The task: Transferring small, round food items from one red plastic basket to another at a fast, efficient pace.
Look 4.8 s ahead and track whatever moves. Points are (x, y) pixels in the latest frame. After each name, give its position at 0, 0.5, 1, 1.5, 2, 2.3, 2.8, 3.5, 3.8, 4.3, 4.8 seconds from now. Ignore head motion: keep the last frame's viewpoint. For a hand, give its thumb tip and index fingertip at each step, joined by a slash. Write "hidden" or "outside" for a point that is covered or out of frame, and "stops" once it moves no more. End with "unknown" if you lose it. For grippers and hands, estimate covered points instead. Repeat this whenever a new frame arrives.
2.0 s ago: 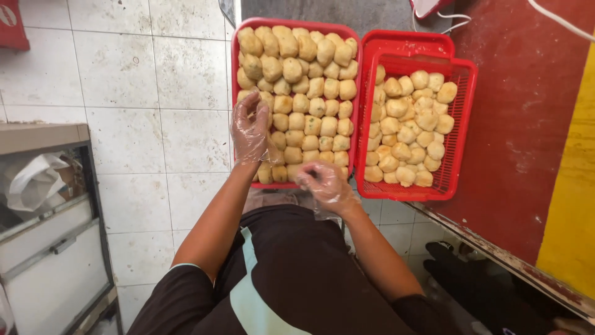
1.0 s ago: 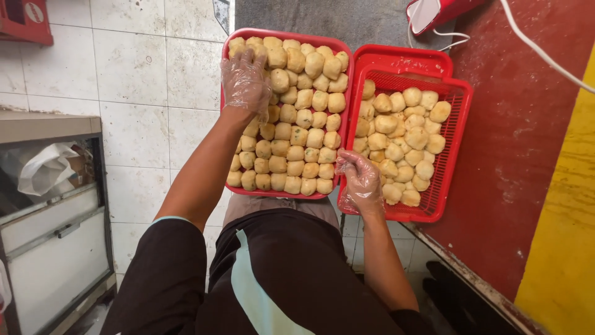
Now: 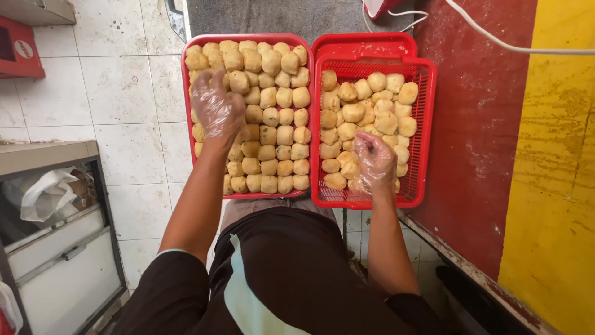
round golden dough ball: (348, 92) (345, 90) (310, 92) (254, 78) hidden hidden hidden hidden hidden hidden hidden
round golden dough ball: hidden hidden hidden hidden hidden (342, 79) (280, 83) hidden hidden hidden hidden
round golden dough ball: hidden hidden hidden hidden hidden hidden hidden (354, 111) (348, 110) (290, 81) (295, 83)
left hand: (227, 96)/(221, 71) (229, 106)/(223, 81) (242, 94)/(240, 81) (245, 92)/(241, 72) (265, 89)/(253, 70) (259, 90)/(253, 71) (255, 81)/(250, 74) (279, 96)/(279, 74) (280, 95)/(280, 78) (277, 87)/(275, 71) (271, 100)/(268, 78)
right hand: (356, 141)/(357, 133) (338, 102)/(345, 80) (300, 99)/(301, 83) (247, 77)/(255, 73) (315, 85)/(327, 78) (318, 84)/(335, 68) (274, 87)/(275, 72) (353, 124)/(358, 104) (338, 117)/(347, 102) (289, 86)/(295, 67) (377, 113)/(397, 101)

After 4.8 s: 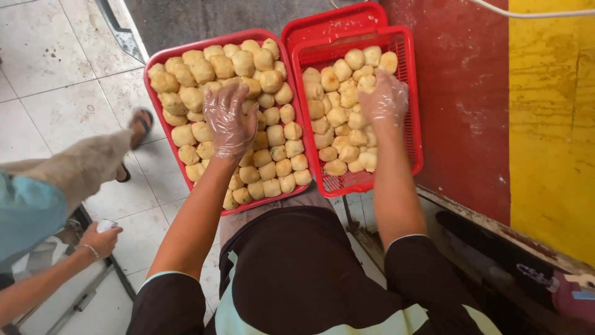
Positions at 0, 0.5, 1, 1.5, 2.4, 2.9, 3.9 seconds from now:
round golden dough ball: (368, 84) (312, 134) (186, 128) (178, 128) (184, 127) stops
round golden dough ball: hidden hidden (314, 86) (267, 103) (201, 123) stops
round golden dough ball: hidden hidden hidden hidden (313, 107) (293, 110) hidden
left hand: (254, 107)/(247, 87) (299, 124)/(312, 130) (191, 130)/(168, 123) (191, 142)/(162, 119) (201, 143)/(176, 130) (217, 135)/(205, 121) (237, 126)/(223, 110)
right hand: (362, 93)/(378, 76) (315, 147)/(316, 118) (310, 95)/(315, 83) (269, 110)/(264, 82) (317, 123)/(311, 93) (286, 116)/(284, 91) (308, 88)/(312, 82)

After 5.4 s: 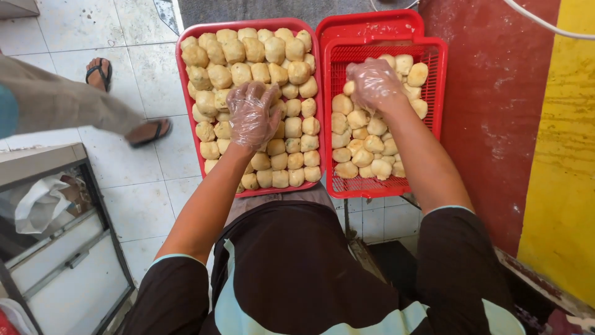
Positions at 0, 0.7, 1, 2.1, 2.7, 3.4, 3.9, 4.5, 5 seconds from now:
browned golden dough ball: (351, 88) (285, 95) hidden hidden hidden hidden hidden (286, 98) (286, 98)
left hand: (275, 108)/(275, 88) (268, 107)/(266, 94) (285, 108)/(282, 90) (287, 104)/(286, 88) (295, 104)/(297, 80) (290, 115)/(289, 94) (323, 117)/(323, 91) (351, 124)/(357, 118) (352, 141)/(338, 118)
right hand: (365, 96)/(347, 81) (284, 100)/(292, 90) (368, 58)/(402, 48) (299, 78)/(302, 85) (294, 97)/(308, 88) (296, 109)/(309, 93) (374, 122)/(381, 116) (424, 82)/(419, 75) (384, 116)/(375, 99)

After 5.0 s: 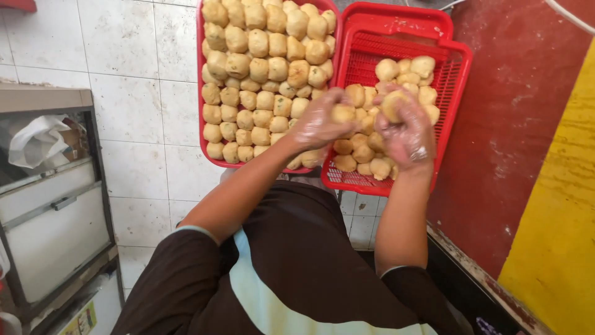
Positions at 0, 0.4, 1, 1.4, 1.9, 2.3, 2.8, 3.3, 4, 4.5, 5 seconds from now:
round golden dough ball: (342, 115) (224, 93) (216, 86) hidden hidden hidden hidden hidden (220, 92) stops
round golden dough ball: (394, 106) (263, 103) (244, 91) stops
round golden dough ball: hidden hidden hidden (357, 94) (329, 88) (262, 92) (263, 93) hidden hidden hidden hidden
round golden dough ball: (387, 70) (387, 70) (387, 70) (387, 70) (387, 70) (387, 70) (390, 68) (351, 79) (282, 93) stops
round golden dough ball: hidden hidden hidden hidden hidden hidden hidden hidden hidden (359, 108) (299, 98)
left hand: (359, 125)/(350, 101) (228, 99)/(214, 74) (222, 99)/(203, 74) (261, 97)/(252, 79) (260, 97)/(248, 85) (243, 92)/(239, 85) (265, 104)/(261, 88) (275, 102)/(269, 84) (275, 107)/(272, 85) (294, 107)/(293, 87) (284, 104)/(282, 93)
right hand: (397, 103)/(392, 86) (251, 111)/(263, 89) (269, 99)/(283, 86) (353, 102)/(362, 76) (324, 99)/(338, 75) (256, 96)/(266, 84) (371, 69)/(400, 60) (334, 85)/(349, 53) (358, 93)/(357, 85) (343, 114)/(358, 96) (294, 107)/(296, 97)

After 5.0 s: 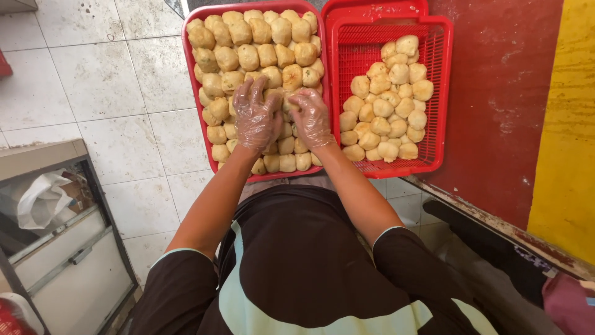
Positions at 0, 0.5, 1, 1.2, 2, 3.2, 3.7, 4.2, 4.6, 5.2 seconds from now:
round golden dough ball: (348, 121) (349, 122) (350, 123) (353, 114) (312, 100) stops
round golden dough ball: hidden hidden hidden hidden hidden (265, 132) (227, 124) (221, 128) stops
round golden dough ball: hidden hidden hidden hidden hidden (329, 136) (249, 132) (242, 130) stops
left hand: (279, 110)/(276, 100) (304, 117)/(309, 99) (303, 109)/(300, 101) (300, 112)/(297, 103) (314, 126)/(316, 108) (269, 140)/(266, 123) (232, 136)/(214, 121) (232, 148)/(210, 129) (342, 132)/(336, 113) (374, 125)/(372, 113)
right hand: (289, 110)/(289, 101) (338, 130)/(338, 120) (348, 126)/(350, 117) (359, 113)/(359, 100) (341, 107)/(350, 95) (334, 137)/(328, 121) (234, 139)/(252, 121) (302, 134)/(307, 128) (363, 135)/(369, 146) (350, 148)/(351, 148)

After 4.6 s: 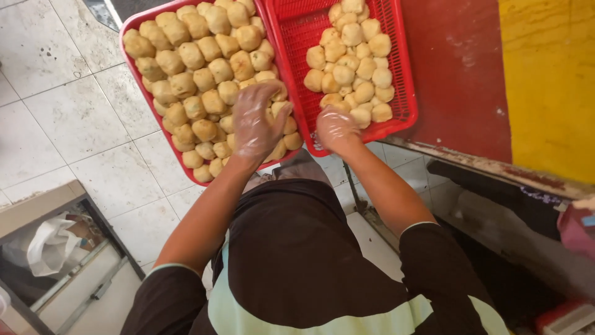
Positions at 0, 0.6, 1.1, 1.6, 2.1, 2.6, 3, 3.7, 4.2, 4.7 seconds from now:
round golden dough ball: hidden hidden (332, 92) (221, 120) (214, 125) hidden hidden hidden hidden hidden
round golden dough ball: hidden hidden (356, 105) (260, 120) (232, 118) hidden hidden hidden hidden hidden
round golden dough ball: hidden hidden hidden hidden hidden (332, 82) (257, 114) hidden hidden hidden
round golden dough ball: hidden hidden hidden hidden hidden hidden hidden (333, 114) (329, 121) (271, 110)
left hand: (293, 106)/(280, 87) (337, 93)/(333, 82) (338, 99)/(333, 84) (232, 121)/(213, 114) (225, 135)/(213, 123) (254, 131)/(243, 107) (248, 125)/(239, 111) (263, 129)/(255, 107) (269, 125)/(263, 106) (262, 127)/(258, 105)
right hand: (324, 106)/(335, 116) (320, 124)/(321, 123) (354, 112)/(353, 96) (257, 124)/(264, 105) (233, 118)/(238, 105) (323, 84)/(334, 75) (268, 111)/(261, 99) (323, 107)/(328, 100) (328, 127)/(329, 113) (273, 114)/(283, 102)

